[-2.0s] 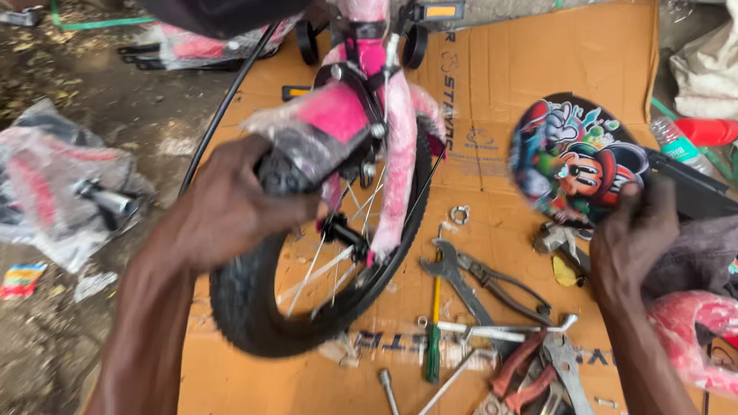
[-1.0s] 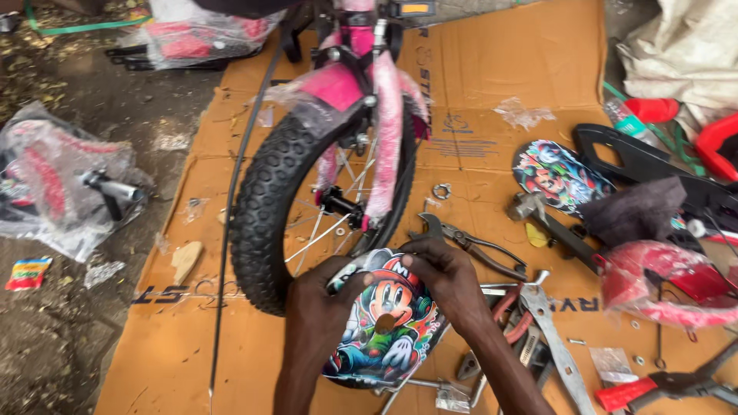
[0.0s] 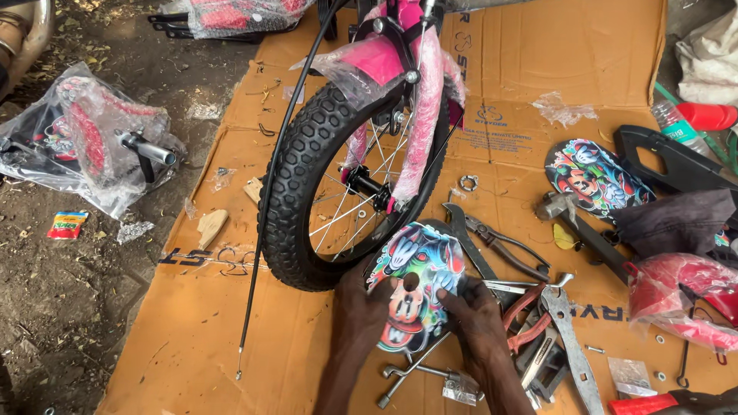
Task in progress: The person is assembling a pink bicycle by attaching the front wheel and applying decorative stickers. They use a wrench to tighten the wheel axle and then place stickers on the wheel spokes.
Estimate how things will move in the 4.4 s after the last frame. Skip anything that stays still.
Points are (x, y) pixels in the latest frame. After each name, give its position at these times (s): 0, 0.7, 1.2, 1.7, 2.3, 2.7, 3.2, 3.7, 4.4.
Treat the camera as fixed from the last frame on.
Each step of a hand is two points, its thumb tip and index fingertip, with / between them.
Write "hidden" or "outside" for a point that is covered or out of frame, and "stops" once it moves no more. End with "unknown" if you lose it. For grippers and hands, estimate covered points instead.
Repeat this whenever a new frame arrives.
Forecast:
oval cartoon-printed spoke decoration: (413, 284) (391, 238) (371, 233) (381, 231) (387, 230) (392, 226) (410, 229) (410, 237) (391, 233)
left hand: (404, 279)/(389, 255) (407, 280)/(411, 266) (387, 264)/(385, 244) (384, 266)/(386, 250) (401, 265)/(393, 249) (390, 237)/(379, 246) (385, 246)/(376, 218) (409, 267)/(386, 227) (387, 282)/(365, 231)
right hand: (443, 289)/(456, 270) (420, 257)/(421, 250) (403, 249)/(394, 245) (409, 252)/(401, 248) (402, 247)/(396, 242) (402, 247)/(394, 243) (419, 230)/(410, 230) (408, 243)/(408, 239) (407, 219)/(415, 208)

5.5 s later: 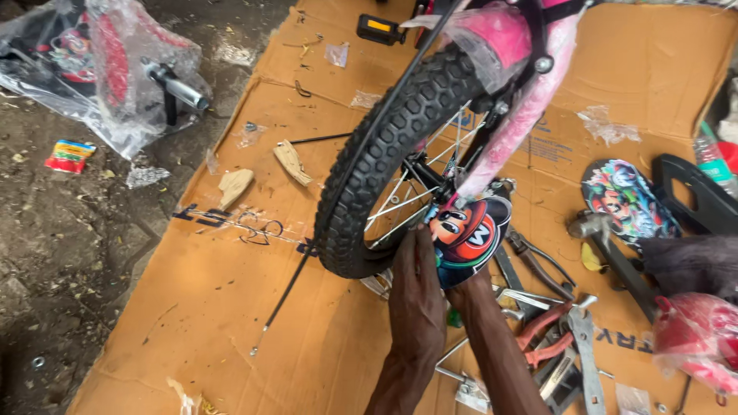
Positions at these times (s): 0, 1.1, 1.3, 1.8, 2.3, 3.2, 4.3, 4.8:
oval cartoon-printed spoke decoration: (464, 231) (462, 231) (459, 227) (455, 230) (463, 233) (472, 226) (462, 203) (467, 201)
pink bicycle's front wheel with black tyre: (404, 169) (404, 169) (404, 169) (404, 169) (404, 169) (404, 169) (432, 192) (431, 190)
left hand: (433, 272)/(422, 228) (433, 259)/(418, 247) (428, 258)/(416, 251) (424, 245)/(419, 251) (435, 264)/(426, 245) (454, 243)/(439, 215) (445, 202)/(435, 177) (437, 198)/(436, 151)
right hand: (442, 231)/(441, 223) (491, 197)/(491, 180) (501, 172)/(501, 164) (470, 191)/(479, 182) (479, 194)/(481, 168) (469, 210)/(464, 193) (433, 248)/(430, 245) (469, 256)/(485, 228)

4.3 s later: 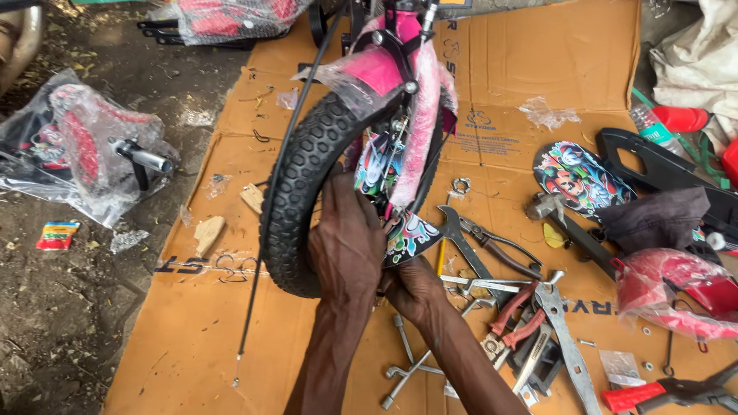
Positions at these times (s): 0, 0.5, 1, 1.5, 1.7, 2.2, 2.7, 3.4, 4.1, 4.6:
oval cartoon-printed spoke decoration: (390, 196) (393, 193) (370, 160) (365, 167) (359, 178) (361, 178) (362, 186) (365, 193) (361, 199) (363, 182)
pink bicycle's front wheel with black tyre: (352, 190) (351, 189) (343, 189) (336, 190) (335, 191) (343, 187) (351, 187) (353, 191) (353, 195) (351, 189)
left hand: (362, 196)/(349, 177) (358, 194)/(346, 156) (356, 204)/(335, 172) (337, 202)/(326, 187) (330, 205)/(330, 199) (334, 222)/(319, 208) (334, 242)/(328, 235) (336, 254)/(325, 242) (354, 270)/(340, 241) (294, 247)/(254, 226)
right hand: (383, 242)/(380, 240) (414, 242)/(423, 215) (377, 214)/(373, 172) (395, 221)/(356, 184) (379, 218)/(371, 191) (399, 242)/(409, 218) (389, 244)/(393, 228) (380, 247)/(384, 223) (359, 282)/(363, 241) (350, 266)/(351, 225)

